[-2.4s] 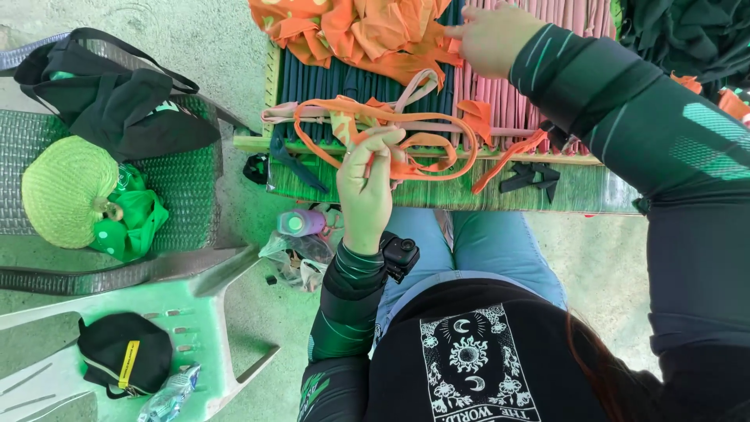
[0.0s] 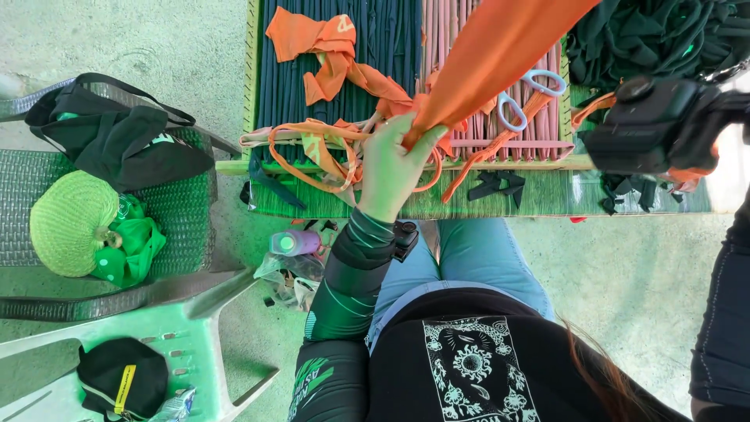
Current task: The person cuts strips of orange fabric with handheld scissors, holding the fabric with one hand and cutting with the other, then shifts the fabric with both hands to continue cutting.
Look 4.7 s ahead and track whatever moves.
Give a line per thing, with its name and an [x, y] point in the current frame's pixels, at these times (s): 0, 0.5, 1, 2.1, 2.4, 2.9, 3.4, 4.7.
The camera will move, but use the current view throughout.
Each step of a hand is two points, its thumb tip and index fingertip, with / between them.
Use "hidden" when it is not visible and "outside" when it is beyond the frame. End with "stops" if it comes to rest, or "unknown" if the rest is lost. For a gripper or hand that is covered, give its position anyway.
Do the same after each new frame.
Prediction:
scissors with pale blue handles: [513, 89] [513, 89] [513, 89] [552, 77] [534, 107] [501, 165] [467, 196] [476, 198]
long orange fabric strip: [431, 117] [436, 123] hidden [413, 141] [409, 133] [411, 144] [406, 141] [415, 148]
left hand: [443, 133]/[433, 120] [404, 130]/[404, 122] [449, 156]/[373, 74] [368, 131]/[378, 116] [362, 122]/[373, 107] [408, 144]/[406, 118] [394, 137]/[392, 160] [416, 158]/[377, 98]

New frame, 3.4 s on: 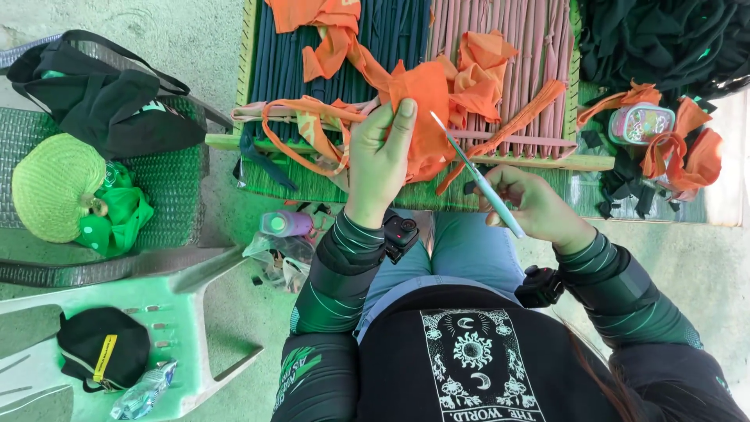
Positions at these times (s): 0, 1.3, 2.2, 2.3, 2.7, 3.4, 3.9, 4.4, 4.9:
scissors with pale blue handles: [478, 177] [487, 179] [483, 178] [484, 179] [493, 176] [497, 177] [498, 168] [547, 61] [567, 73]
long orange fabric strip: [424, 111] [434, 119] [439, 117] [440, 117] [443, 120] [438, 117] [440, 121] [442, 117] [452, 106]
left hand: [413, 106]/[407, 132] [434, 130]/[399, 61] [437, 121]/[379, 52] [438, 121]/[378, 52] [451, 134]/[394, 49] [441, 123]/[399, 52] [446, 127]/[411, 61] [430, 124]/[395, 68] [434, 129]/[390, 67]
right hand: [485, 223]/[481, 192] [490, 223]/[495, 214] [485, 220]/[491, 212] [484, 220]/[490, 212] [495, 223]/[498, 212] [503, 218]/[503, 204] [505, 205]/[507, 196] [550, 94]/[569, 73] [444, 139]/[455, 120]

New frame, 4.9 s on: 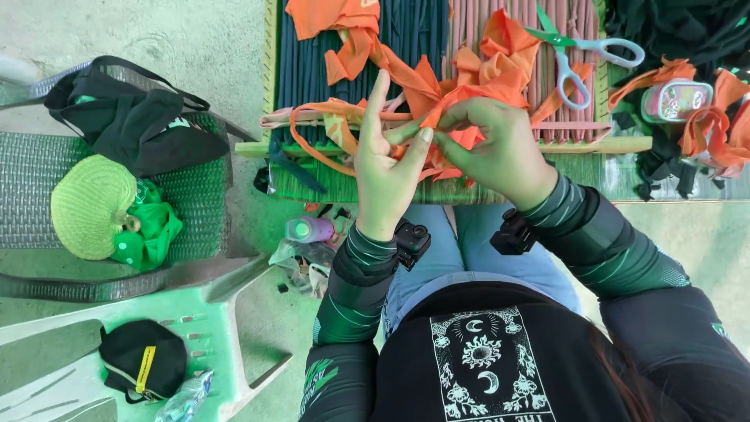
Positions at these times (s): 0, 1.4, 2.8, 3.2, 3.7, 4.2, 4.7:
long orange fabric strip: [445, 108] [435, 145] [435, 135] [451, 129] [440, 121] [440, 123] [449, 128]
left hand: [429, 132]/[381, 75] [431, 120]/[392, 77] [427, 152]/[416, 92] [434, 135]/[436, 125] [460, 135]/[466, 117] [434, 129]/[428, 122] [438, 110]/[433, 118]
right hand: [441, 141]/[450, 121] [447, 123]/[447, 110] [437, 143]/[438, 131] [495, 100]/[493, 93] [459, 138]/[437, 106] [461, 137]/[459, 133] [462, 153]/[452, 138]

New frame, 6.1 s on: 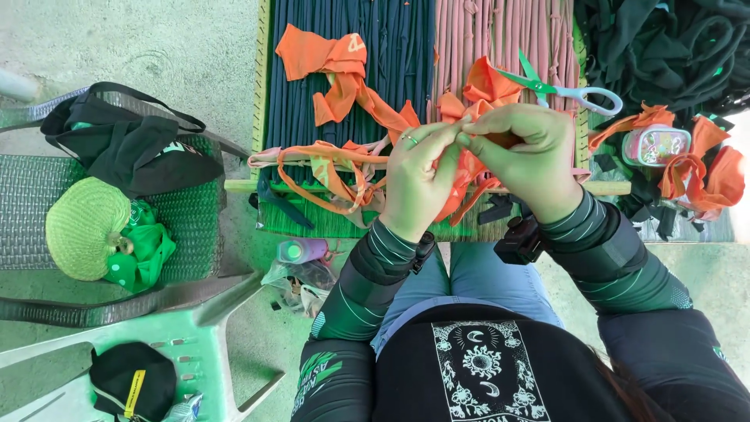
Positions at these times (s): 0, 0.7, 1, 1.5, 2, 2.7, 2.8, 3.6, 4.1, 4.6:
long orange fabric strip: [462, 147] [457, 148] [452, 150] [450, 152] [451, 151] [450, 152] [446, 149] [436, 121] [443, 130] [434, 138]
left hand: [456, 142]/[465, 121] [449, 145]/[461, 127] [450, 148]/[460, 131] [448, 162]/[430, 144] [443, 148]/[432, 142] [440, 141]/[439, 133] [432, 124]/[428, 120] [407, 24]/[393, 69] [417, 87]/[403, 90] [413, 130]/[405, 120]
right hand: [465, 143]/[469, 131] [474, 148]/[480, 130] [468, 149]/[470, 139] [463, 161]/[462, 142] [460, 158]/[467, 150] [474, 159]/[473, 154] [466, 163]/[463, 157] [522, 104]/[516, 99] [553, 99]/[576, 95] [565, 107]/[580, 117]

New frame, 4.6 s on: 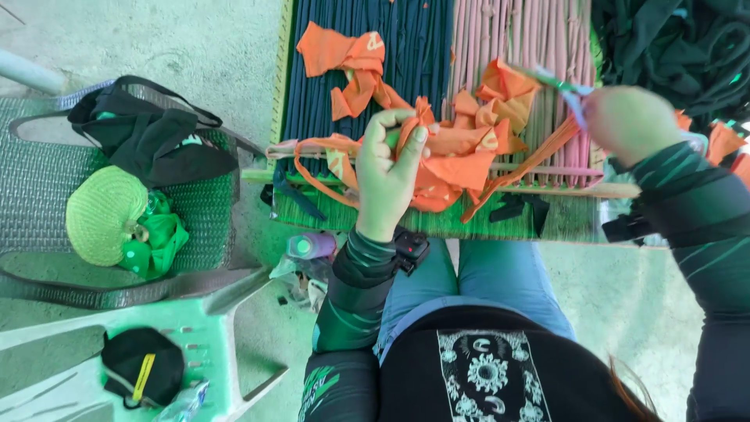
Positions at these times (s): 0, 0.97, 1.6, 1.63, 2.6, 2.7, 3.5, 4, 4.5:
scissors with pale blue handles: [570, 90] [433, 129] [481, 176] [480, 176] [513, 124] [512, 119] [515, 112] [483, 170] [489, 173]
long orange fabric strip: [445, 143] [470, 153] [431, 161] [431, 161] [452, 160] [452, 160] [457, 158] [444, 164] [450, 158]
left hand: [424, 135]/[416, 125] [468, 149]/[469, 134] [406, 138]/[395, 129] [408, 138]/[399, 130] [437, 147]/[440, 138] [443, 148]/[445, 139] [450, 166]/[451, 153] [431, 146]/[427, 136] [431, 144]/[429, 134]
right hand: [582, 112]/[597, 123] [475, 171]/[489, 123] [492, 229]/[493, 194] [491, 232]/[494, 195] [473, 178]/[487, 136] [467, 172]/[484, 132] [476, 156]/[492, 128] [491, 225]/[498, 191] [496, 211]/[504, 198]

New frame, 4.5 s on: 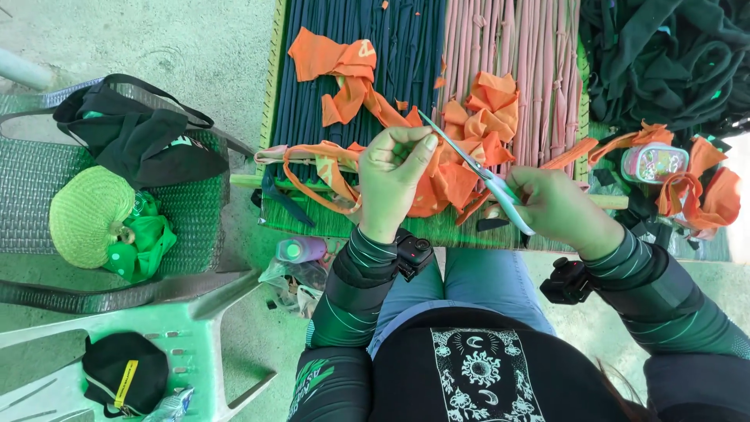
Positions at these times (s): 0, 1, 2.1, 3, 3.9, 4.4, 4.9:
scissors with pale blue handles: [484, 175] [524, 73] stops
long orange fabric strip: [448, 158] [426, 154] [443, 143] [408, 135] [432, 140] [413, 141] [429, 145]
left hand: [430, 144]/[427, 134] [270, 136]/[302, 136] [411, 147]/[383, 104] [195, 155]/[216, 156] [400, 138]/[410, 143] [310, 141]/[302, 162] [485, 177]/[473, 148]
right hand: [490, 213]/[498, 200] [561, 186]/[543, 171] [545, 124]/[544, 116] [620, 94]/[614, 91] [488, 167]/[461, 112] [541, 119]/[543, 124] [496, 152]/[495, 135]

